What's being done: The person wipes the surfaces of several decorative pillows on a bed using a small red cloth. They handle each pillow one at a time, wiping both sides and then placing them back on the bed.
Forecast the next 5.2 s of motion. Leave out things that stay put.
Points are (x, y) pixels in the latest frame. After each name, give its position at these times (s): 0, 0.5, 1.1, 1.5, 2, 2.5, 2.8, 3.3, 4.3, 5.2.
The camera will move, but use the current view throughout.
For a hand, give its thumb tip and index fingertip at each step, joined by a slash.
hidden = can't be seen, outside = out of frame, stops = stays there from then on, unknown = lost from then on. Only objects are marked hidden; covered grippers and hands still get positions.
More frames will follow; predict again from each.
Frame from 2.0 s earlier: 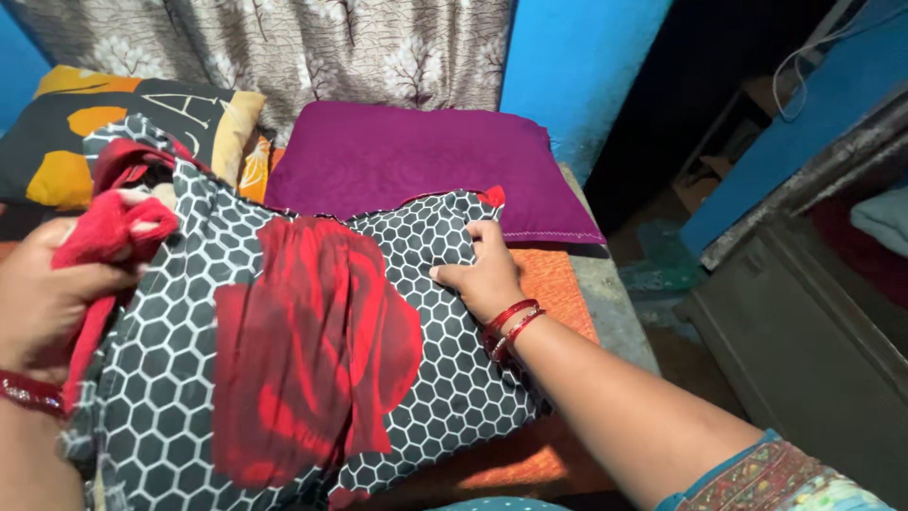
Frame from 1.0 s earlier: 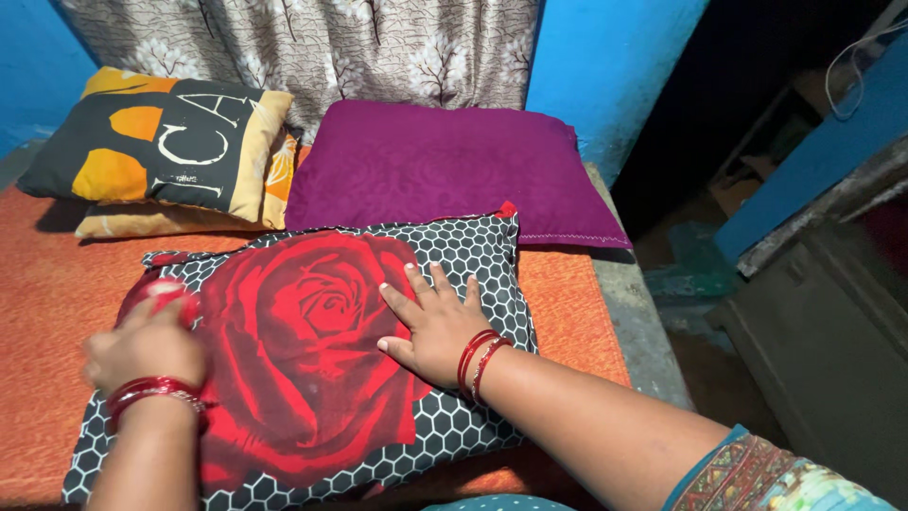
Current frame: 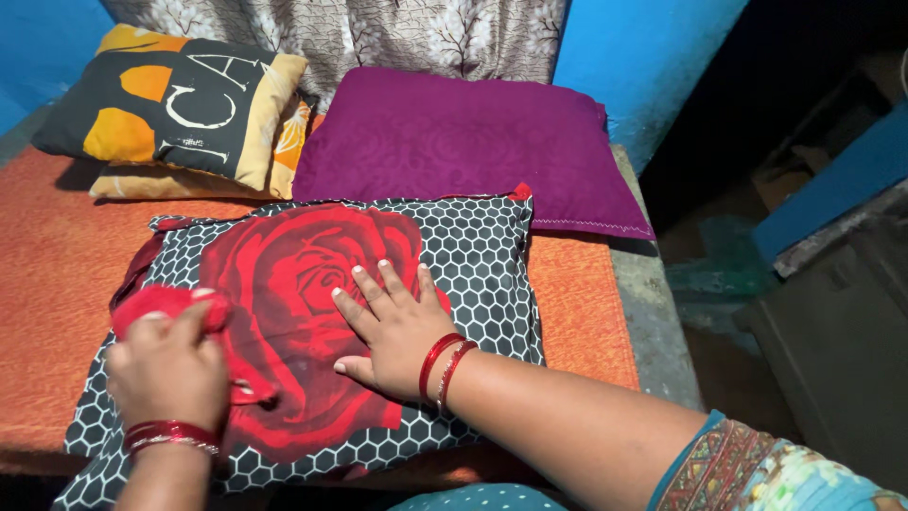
black honeycomb pillow with red rose print: (319, 334) (308, 333) (305, 338) (309, 337) (299, 328) (304, 323) (303, 322) (301, 316) (325, 310) (326, 338)
small red cloth with white dots: (177, 319) (269, 340) (104, 438) (209, 353) (148, 369) (332, 271) (410, 259) (549, 388) (494, 209) (334, 209)
left hand: (205, 341)/(204, 313) (270, 380)/(274, 335) (153, 456)/(152, 430) (253, 374)/(217, 338) (185, 413)/(183, 375) (334, 303)/(309, 245) (423, 302)/(422, 259) (503, 381)/(546, 356) (470, 238)/(495, 208) (326, 206)/(315, 202)
right hand: (338, 366)/(340, 291) (336, 371)/(329, 293) (340, 384)/(329, 305) (341, 383)/(333, 306) (367, 375)/(360, 298) (453, 322)/(465, 266) (491, 293)/(495, 270) (529, 261)/(517, 264) (489, 291)/(502, 252) (397, 303)/(415, 246)

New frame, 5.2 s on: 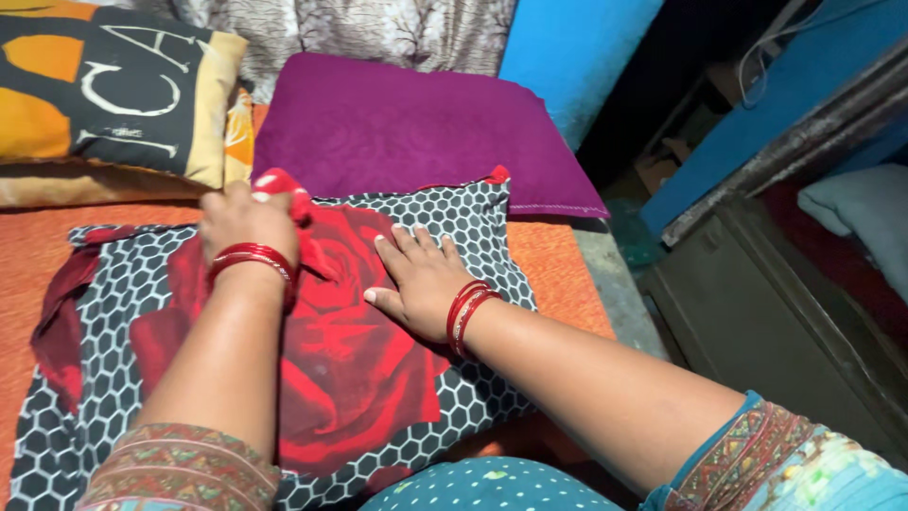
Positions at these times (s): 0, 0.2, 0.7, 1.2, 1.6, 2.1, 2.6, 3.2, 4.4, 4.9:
black honeycomb pillow with red rose print: (291, 341) (299, 345) (305, 354) (305, 362) (324, 353) (308, 360) (304, 347) (284, 330) (276, 390) (256, 417)
small red cloth with white dots: (284, 202) (205, 225) (162, 222) (272, 267) (103, 320) (269, 279) (147, 329) (58, 365) (47, 262) (259, 271)
left hand: (276, 198)/(261, 195) (201, 225)/(203, 216) (128, 250)/(149, 207) (267, 298)/(293, 268) (121, 360)/(118, 323) (279, 339)/(287, 292) (176, 379)/(152, 327) (118, 351)/(110, 354) (60, 296)/(65, 265) (296, 318)/(274, 276)
right hand: (370, 295)/(381, 236) (370, 296)/(380, 234) (319, 322)/(327, 256) (315, 337)/(326, 274) (316, 334)/(321, 269) (326, 339)/(331, 280) (332, 336)/(328, 272) (435, 255)/(439, 258) (288, 364)/(283, 277) (302, 381)/(303, 302)

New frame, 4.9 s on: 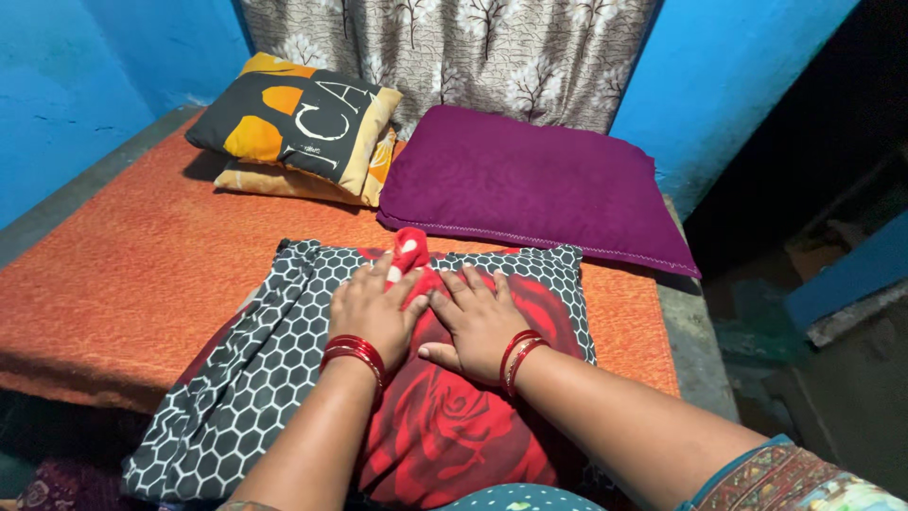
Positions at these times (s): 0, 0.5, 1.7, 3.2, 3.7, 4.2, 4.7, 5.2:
black honeycomb pillow with red rose print: (383, 372) (389, 373) (405, 373) (422, 347) (420, 317) (417, 318) stops
small red cloth with white dots: (407, 260) (239, 288) (227, 222) (254, 297) (253, 226) (392, 276) (240, 276) (455, 331)
left hand: (426, 302)/(416, 267) (249, 303)/(236, 283) (225, 245)/(211, 218) (283, 311)/(261, 283) (272, 244)/(245, 207) (420, 326)/(418, 285) (249, 304)/(233, 286) (427, 388)/(440, 358)
right hand: (422, 351)/(433, 291) (424, 347)/(429, 279) (519, 215)/(534, 212) (414, 323)/(427, 290) (429, 329)/(430, 280) (436, 341)/(433, 287) (435, 347)/(427, 288) (446, 353)/(432, 288)

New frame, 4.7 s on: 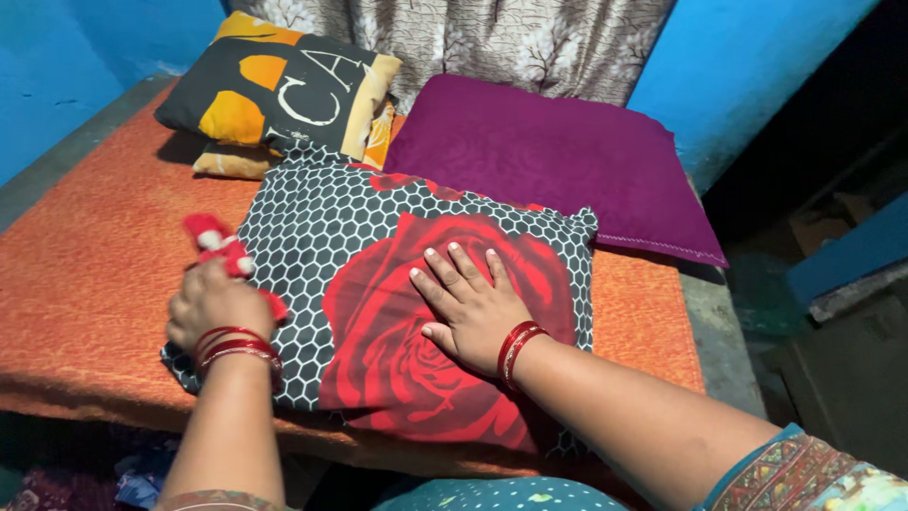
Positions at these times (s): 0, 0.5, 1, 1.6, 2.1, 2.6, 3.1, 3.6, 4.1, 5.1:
black honeycomb pillow with red rose print: (404, 298) (400, 303) (399, 297) (390, 287) (393, 277) (416, 268) (435, 265) (424, 269) (408, 265) (385, 286)
small red cloth with white dots: (224, 251) (445, 316) (215, 305) (414, 216) (589, 358) (530, 181) (601, 299) (602, 363) (575, 440) (369, 177)
left hand: (234, 281)/(218, 261) (415, 373)/(429, 344) (236, 349)/(233, 334) (434, 275)/(416, 223) (549, 374)/(586, 368) (536, 217)/(540, 192) (589, 321)/(596, 324) (577, 379)/(590, 384) (544, 423)/(557, 434) (367, 212)/(381, 200)
right hand: (424, 331)/(417, 271) (436, 337)/(423, 270) (433, 328)/(426, 269) (485, 323)/(495, 259) (594, 258)/(596, 235) (645, 286)/(649, 267) (640, 283)/(646, 263) (616, 284)/(620, 262) (585, 272)/(587, 247) (487, 316)/(504, 255)

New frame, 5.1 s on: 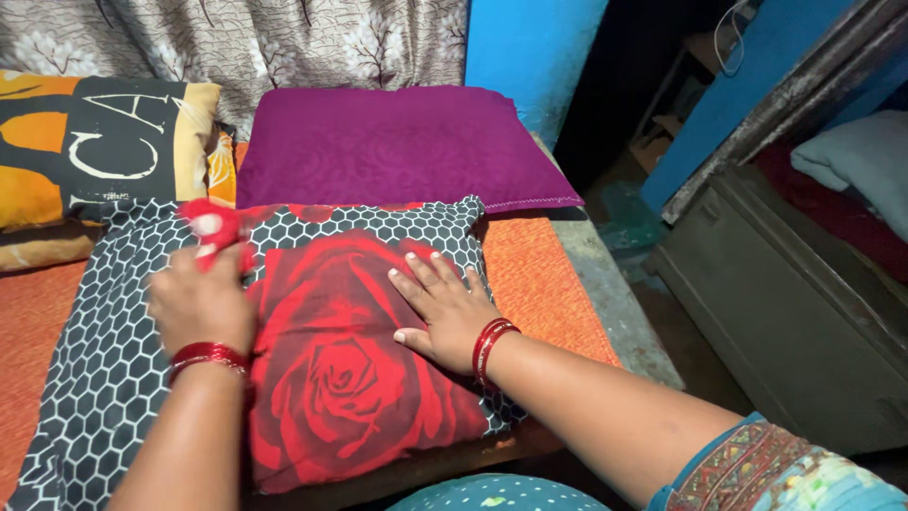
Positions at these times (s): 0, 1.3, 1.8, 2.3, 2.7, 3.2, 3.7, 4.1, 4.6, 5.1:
black honeycomb pillow with red rose print: (277, 348) (276, 339) (328, 360) (219, 347) outside outside (26, 340) stops
small red cloth with white dots: (216, 234) (226, 351) (33, 468) outside outside outside (273, 241) (291, 256) (275, 207) (302, 171)
purple pillow: (397, 149) (397, 149) (397, 149) (397, 149) (397, 149) (397, 149) (397, 149) (367, 186) (419, 177) (424, 229)
left hand: (227, 273)/(240, 254) (246, 416)/(255, 368) (81, 440)/(56, 453) outside outside outside (293, 243)/(291, 239) (324, 282)/(297, 255) (293, 229)/(282, 203) (320, 189)/(308, 171)
right hand: (396, 338)/(394, 270) (348, 396)/(330, 310) (432, 256)/(485, 223) (108, 207)/(178, 141) (9, 277)/(100, 213) (154, 323)/(208, 254) (353, 233)/(363, 252) (400, 228)/(396, 244) (432, 206)/(434, 221) (414, 328)/(409, 337)

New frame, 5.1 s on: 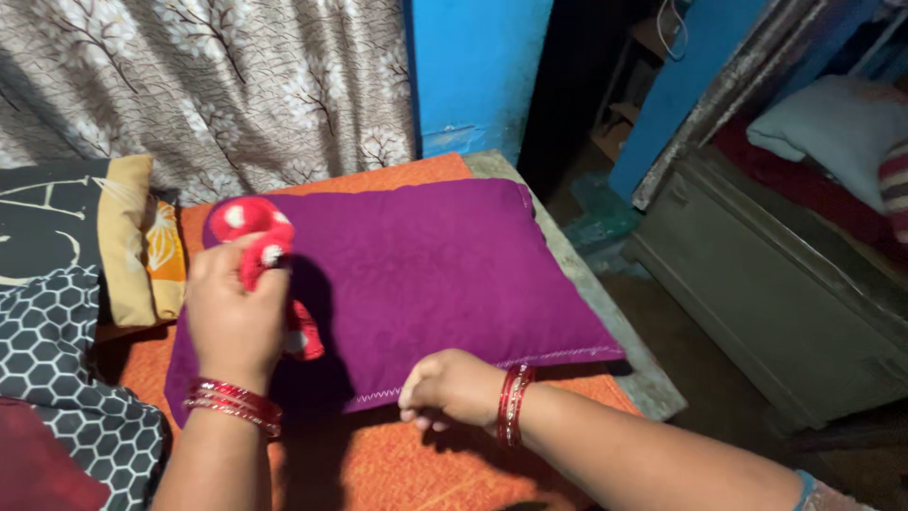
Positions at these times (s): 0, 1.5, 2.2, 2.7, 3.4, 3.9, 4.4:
small red cloth with white dots: (258, 244) (311, 255) (434, 211) (201, 232) (523, 282) (473, 368) (407, 263)
purple pillow: (397, 291) (378, 310) (383, 321) (412, 330) (433, 291) (444, 288) (413, 316)
left hand: (281, 260)/(265, 242) (298, 295)/(310, 269) (406, 245)/(416, 219) (218, 245)/(197, 237) (540, 321)/(557, 326) (453, 406)/(470, 404) (378, 308)/(402, 283)
right hand: (409, 384)/(406, 394) (426, 316)/(426, 256) (435, 302)/(435, 248) (462, 281)/(467, 232) (549, 226)/(549, 212) (471, 286)/(468, 248) (437, 330)/(433, 268)

